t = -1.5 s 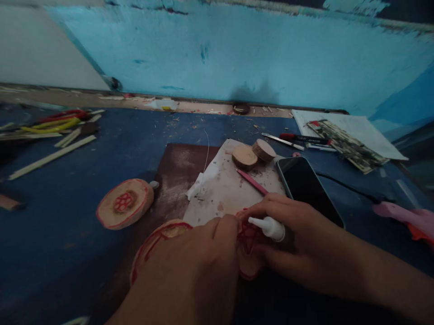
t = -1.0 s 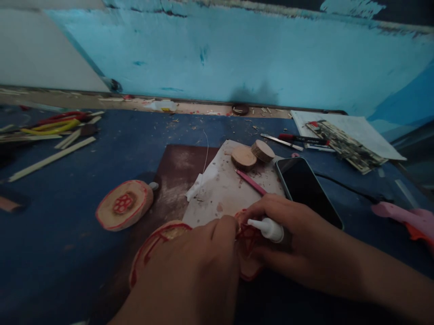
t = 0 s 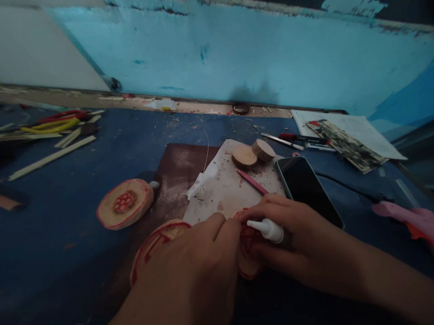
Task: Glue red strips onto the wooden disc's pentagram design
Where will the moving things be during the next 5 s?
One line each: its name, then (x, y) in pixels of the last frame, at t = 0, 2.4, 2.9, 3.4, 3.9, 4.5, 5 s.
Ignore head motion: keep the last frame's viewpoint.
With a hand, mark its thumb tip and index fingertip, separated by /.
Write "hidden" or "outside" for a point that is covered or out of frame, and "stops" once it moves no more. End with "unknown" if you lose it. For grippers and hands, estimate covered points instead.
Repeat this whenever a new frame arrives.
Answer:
small glue bottle with white nozzle: (270, 230) (349, 151) (335, 159) stops
left hand: (220, 249)/(236, 256) (219, 245)/(237, 255) (223, 246)/(236, 257) (219, 247)/(237, 251) (223, 250)/(238, 256) (222, 249)/(244, 249) (224, 251)/(243, 251)
right hand: (253, 246)/(236, 228) (323, 144)/(317, 146) (316, 154)/(324, 137) (320, 228)/(299, 219) (276, 249)/(270, 252) (279, 255)/(263, 258) (274, 252)/(275, 266)

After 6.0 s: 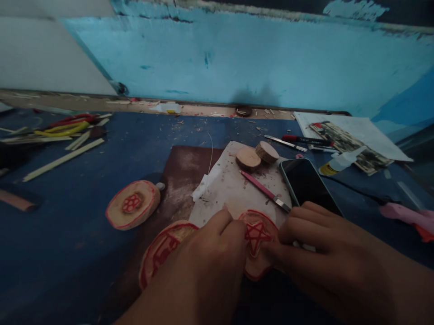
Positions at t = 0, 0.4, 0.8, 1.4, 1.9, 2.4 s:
left hand: (233, 243)/(244, 253) (234, 242)/(244, 252) (230, 244)/(244, 257) (234, 245)/(242, 260) (227, 251)/(238, 259) (225, 249)/(241, 253)
right hand: (283, 254)/(282, 267) (282, 256)/(279, 267) (286, 257)/(284, 272) (272, 245)/(254, 227) (261, 254)/(248, 249) (262, 255)/(249, 240)

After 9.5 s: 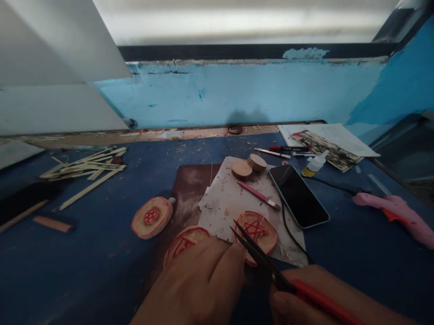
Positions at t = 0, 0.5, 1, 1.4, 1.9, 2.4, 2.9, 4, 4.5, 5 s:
left hand: (228, 265)/(247, 274) (199, 225)/(201, 228) (236, 227)/(239, 241) (232, 225)/(240, 236) (236, 236)/(242, 244) (239, 235)/(251, 245) (239, 234)/(249, 245) (242, 237)/(254, 250) (239, 235)/(249, 238) (244, 231)/(248, 240)

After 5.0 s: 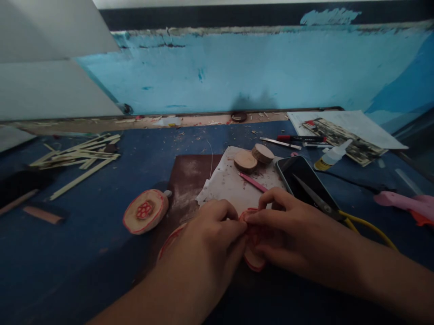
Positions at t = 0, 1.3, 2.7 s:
right hand: (262, 245)/(244, 234) (269, 229)/(254, 227) (264, 234)/(247, 228)

